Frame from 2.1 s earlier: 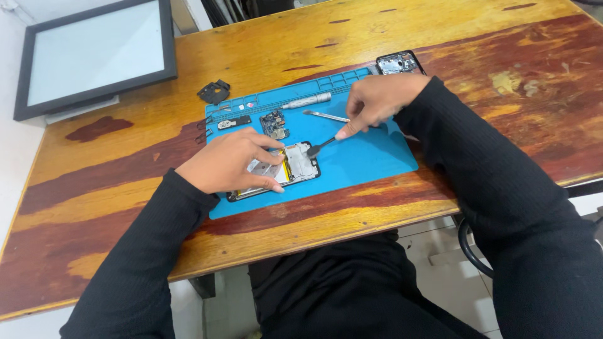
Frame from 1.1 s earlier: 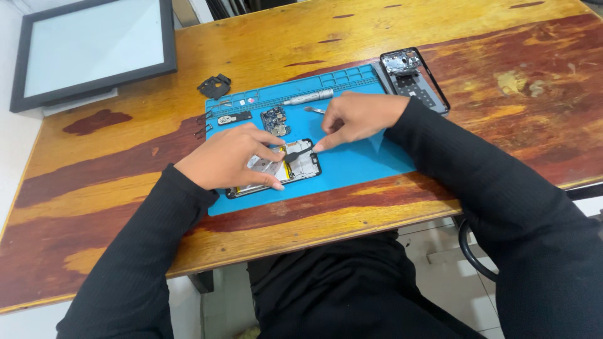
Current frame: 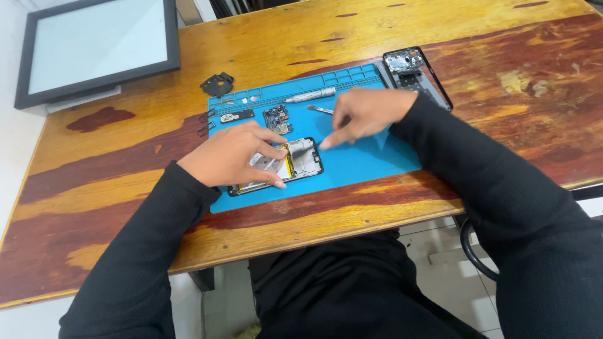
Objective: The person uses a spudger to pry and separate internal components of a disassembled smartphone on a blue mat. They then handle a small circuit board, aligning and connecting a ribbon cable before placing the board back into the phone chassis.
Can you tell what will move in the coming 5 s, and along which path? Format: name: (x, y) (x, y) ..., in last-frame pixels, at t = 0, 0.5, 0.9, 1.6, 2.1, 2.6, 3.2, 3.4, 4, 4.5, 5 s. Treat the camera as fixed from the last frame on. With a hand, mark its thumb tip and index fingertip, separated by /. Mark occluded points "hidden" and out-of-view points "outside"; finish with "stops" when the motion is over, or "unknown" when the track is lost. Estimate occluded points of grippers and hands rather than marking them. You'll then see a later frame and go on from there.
phone chassis with battery: (275, 168) (276, 168) (275, 168) (277, 167) (277, 167) (276, 168) (269, 179) stops
black cleaning brush: (322, 144) (323, 141) (321, 147) (343, 146) (331, 154) (335, 115) (337, 107) (336, 108) (337, 111) stops
left hand: (282, 191)/(280, 158) (282, 190)/(280, 158) (283, 190)/(281, 159) (283, 189)/(282, 160) (284, 189)/(281, 158) (278, 188)/(278, 153) (288, 185)/(262, 116) (288, 171)/(243, 111) (294, 170)/(279, 121) (291, 136)/(282, 126) (292, 134)/(275, 99)
right hand: (325, 148)/(353, 147) (328, 150)/(361, 144) (321, 149)/(351, 152) (346, 153)/(371, 145) (332, 160)/(361, 155) (341, 123)/(360, 115) (339, 115)/(358, 111) (342, 115)/(361, 113) (341, 116)/(355, 112) (341, 119)/(350, 114) (343, 121)/(351, 114)

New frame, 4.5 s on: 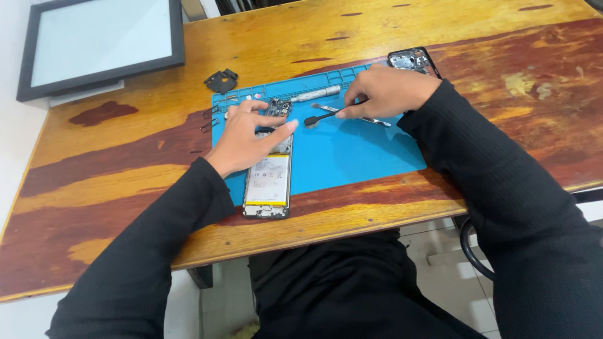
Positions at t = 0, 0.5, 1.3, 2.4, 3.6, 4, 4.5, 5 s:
phone chassis with battery: (269, 174) (269, 174) (269, 174) (274, 161) (276, 155) (277, 153) (277, 155) (275, 162)
black cleaning brush: (337, 112) (340, 112) (337, 111) (326, 159) (326, 159) (323, 159) (311, 174) (310, 186)
phone motherboard: (278, 111) (285, 117) (229, 107) (233, 104) stops
left hand: (292, 135)/(283, 124) (292, 132)/(276, 98) (244, 123)/(228, 92) (279, 208)/(286, 117) (261, 206)/(274, 121) (261, 205)/(274, 120) (256, 201)/(275, 123) (262, 190)/(263, 130)
right hand: (342, 118)/(351, 114) (344, 121)/(351, 114) (341, 119)/(351, 112) (335, 159)/(344, 161) (334, 162)/(351, 161) (331, 163)/(347, 160) (314, 180)/(334, 173) (314, 192)/(332, 185)

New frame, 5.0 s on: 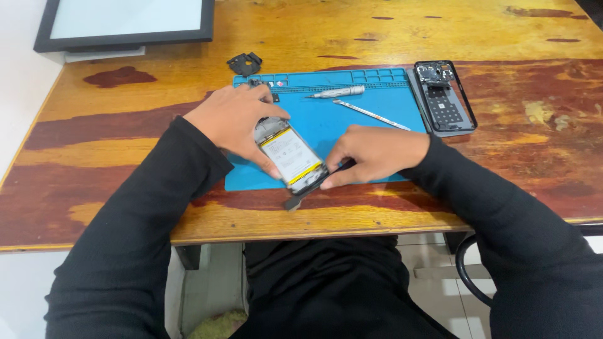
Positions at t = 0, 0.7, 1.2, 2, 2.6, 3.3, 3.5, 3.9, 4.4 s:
black cleaning brush: (321, 182) (339, 165) (346, 143) (362, 103) (363, 106) (340, 107) (332, 117) (330, 129) (309, 109)
flat metal spudger: (372, 115) (372, 115) (372, 115) (372, 115) (395, 112) (376, 126) (376, 131) (375, 126) (372, 129)
left hand: (272, 179)/(280, 119) (273, 181)/(251, 133) (270, 180)/(242, 138) (308, 183)/(315, 135) (309, 182)/(317, 140) (307, 182)/(317, 136) (305, 182)/(314, 136) (310, 159)/(315, 128) (280, 118)/(283, 109)
right hand: (326, 188)/(343, 183) (346, 147)/(366, 145) (349, 129)/(359, 128) (370, 91)/(384, 97) (378, 122)/(383, 114) (350, 141)/(348, 134) (350, 144)/(344, 136) (346, 132)/(335, 122) (345, 138)/(337, 135)

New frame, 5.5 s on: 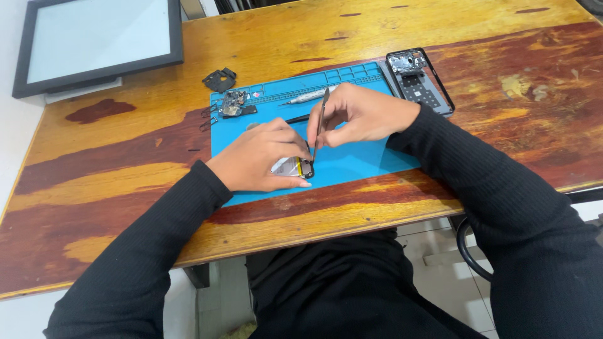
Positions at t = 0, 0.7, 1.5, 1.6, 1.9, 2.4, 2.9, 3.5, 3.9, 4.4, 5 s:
black cleaning brush: (292, 121) (292, 121) (292, 121) (292, 121) (292, 121) (292, 121) (324, 115) (329, 121) (328, 121) (330, 108) (330, 119)
flat metal spudger: (319, 125) (337, 125) (340, 114) (349, 99) (370, 99) (349, 110) (364, 119) stops
small dark circuit board: (305, 168) (305, 167) (303, 165) (302, 160) (271, 140) (285, 159) (289, 165) stops
left hand: (303, 189)/(307, 164) (305, 187)/(305, 164) (305, 182)/(301, 163) (304, 176)/(300, 157) (273, 155)/(269, 141) (283, 172)/(287, 154) (289, 177)/(289, 161) (292, 178)/(291, 164) stops
right hand: (327, 143)/(317, 147) (334, 145)/(318, 147) (342, 120)/(326, 124) (343, 112)/(328, 115) (346, 107)/(349, 112) (316, 125)/(313, 104) (339, 93)/(352, 82) (325, 82)/(345, 89) (331, 74)/(349, 86) (338, 63)/(358, 75) (331, 81)/(352, 88)

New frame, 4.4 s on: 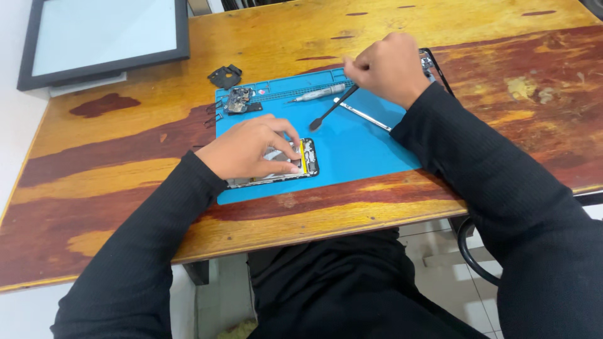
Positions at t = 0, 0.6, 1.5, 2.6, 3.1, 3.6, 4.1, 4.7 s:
black cleaning brush: (337, 104) (337, 115) (340, 109) (339, 110) (341, 114) (341, 122) (341, 126) (335, 131)
left hand: (296, 174)/(294, 163) (299, 174)/(293, 160) (298, 173)/(295, 157) (295, 173)/(296, 156) (301, 171)/(297, 156) (300, 171)/(313, 128) stops
right hand: (346, 59)/(366, 71) (339, 76)/(360, 85) (335, 72)/(346, 76) (345, 68)/(357, 74) (342, 75)/(356, 81) (336, 94)/(359, 96) stops

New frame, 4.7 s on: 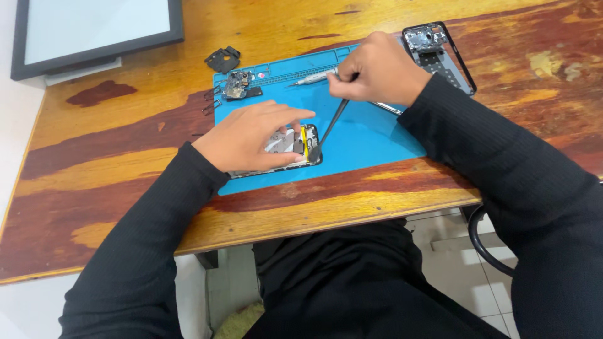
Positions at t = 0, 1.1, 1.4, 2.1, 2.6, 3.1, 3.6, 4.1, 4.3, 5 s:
black cleaning brush: (334, 121) (332, 95) (332, 95) (328, 93) (335, 106) (333, 89) (333, 90) (334, 93) stops
small dark circuit board: (299, 146) (312, 152) (312, 152) (291, 158) (291, 158) (306, 155) (310, 151) (310, 152) (311, 153) hidden
left hand: (296, 162)/(313, 116) (312, 168)/(317, 140) (313, 167)/(316, 141) (291, 171)/(294, 148) (291, 171)/(294, 148) (307, 171)/(309, 144) (311, 164)/(309, 146) (311, 163)/(306, 151) (313, 164)/(306, 152) (310, 189)/(307, 164)
right hand: (334, 76)/(364, 82) (344, 43)/(365, 58) (343, 44)/(365, 61) (335, 42)/(358, 60) (336, 58)/(362, 66) (343, 35)/(367, 52) (341, 38)/(367, 55) (341, 43)/(370, 58) (342, 42)/(371, 60) (341, 46)/(364, 60)

